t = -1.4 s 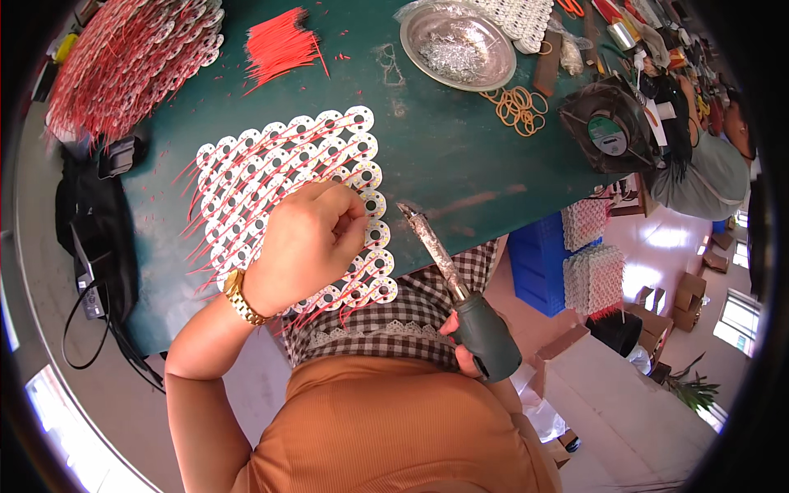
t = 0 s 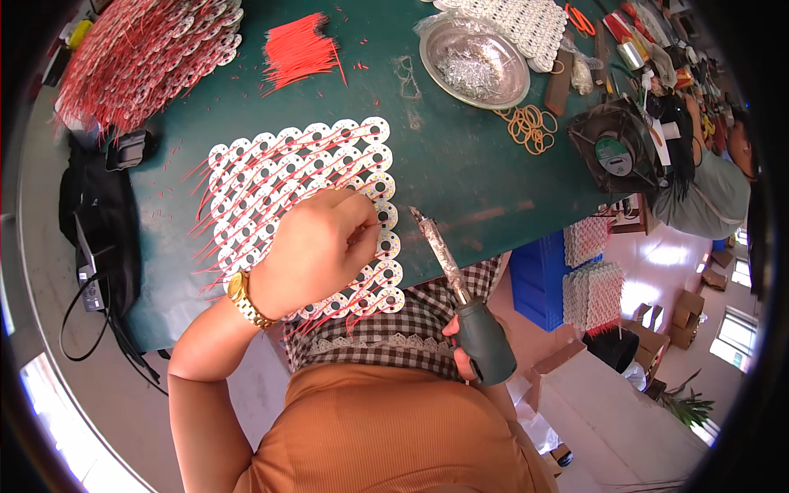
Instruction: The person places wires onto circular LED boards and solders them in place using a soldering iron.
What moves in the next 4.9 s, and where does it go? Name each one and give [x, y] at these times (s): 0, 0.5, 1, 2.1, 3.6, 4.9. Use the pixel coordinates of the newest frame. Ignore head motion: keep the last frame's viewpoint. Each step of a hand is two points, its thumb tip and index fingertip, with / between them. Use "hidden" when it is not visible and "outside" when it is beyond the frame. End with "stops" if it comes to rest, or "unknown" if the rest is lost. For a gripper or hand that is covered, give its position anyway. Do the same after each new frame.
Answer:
soldering iron with dark handle: [470, 311] [465, 313] [459, 311] [443, 306] [451, 330] [510, 255]
single red wire: [340, 65] [340, 65] [341, 66] [351, 223] [376, 248] hidden
left hand: [362, 220]/[359, 220] [296, 164]/[293, 158] [317, 90]/[326, 70] [332, 220]/[344, 213] [357, 247]/[351, 250] unknown
right hand: [442, 332]/[464, 346] [440, 346]/[455, 319] [452, 322]/[451, 327] [428, 336]/[445, 308] [436, 354]/[451, 336] [500, 305]/[490, 263]

